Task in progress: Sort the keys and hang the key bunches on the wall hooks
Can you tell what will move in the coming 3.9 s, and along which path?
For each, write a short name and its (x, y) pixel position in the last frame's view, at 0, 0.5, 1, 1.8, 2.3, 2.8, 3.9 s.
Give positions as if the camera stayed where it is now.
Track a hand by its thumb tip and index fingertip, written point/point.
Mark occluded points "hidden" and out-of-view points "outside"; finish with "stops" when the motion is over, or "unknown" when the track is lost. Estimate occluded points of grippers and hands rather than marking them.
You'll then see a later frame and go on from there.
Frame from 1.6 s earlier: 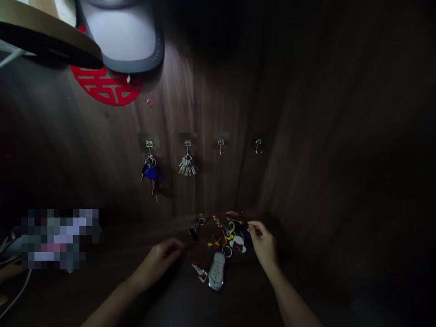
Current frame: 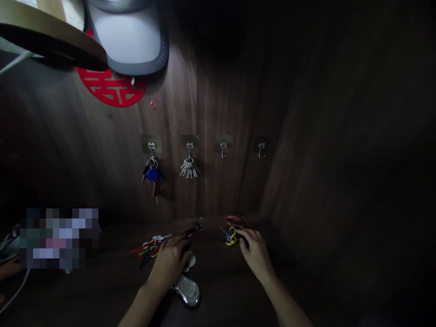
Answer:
key bunch with yellow cord and blue tag: (230, 236) (231, 236) (240, 237) (231, 255) (232, 254) (231, 253) (227, 258)
left hand: (189, 250)/(192, 244) (177, 244)/(177, 255) (176, 243)/(177, 249) (181, 246)/(181, 252) (181, 246)/(182, 252) (183, 246)/(182, 251) (192, 249)/(194, 238)
right hand: (242, 238)/(234, 231) (245, 238)/(236, 231) (244, 233)/(241, 234) (257, 234)/(249, 228) (248, 238)/(241, 229) (253, 238)/(243, 236) (239, 242)/(229, 243)

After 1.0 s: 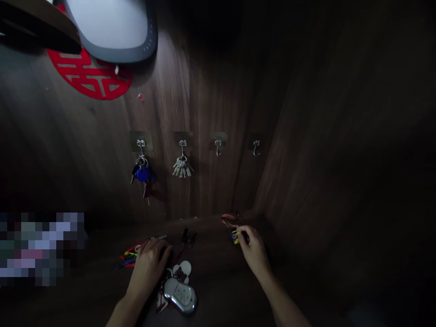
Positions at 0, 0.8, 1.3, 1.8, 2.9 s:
key bunch with yellow cord and blue tag: (236, 236) (227, 255) (228, 254) (227, 253) (223, 258)
left hand: (169, 246)/(170, 253) (174, 249)/(175, 255) (175, 249)/(175, 256) (176, 249)/(176, 255) (186, 251)/(188, 240)
right hand: (239, 233)/(236, 233) (252, 233)/(245, 227) (244, 237)/(236, 228) (248, 237)/(239, 236) (235, 242)/(224, 243)

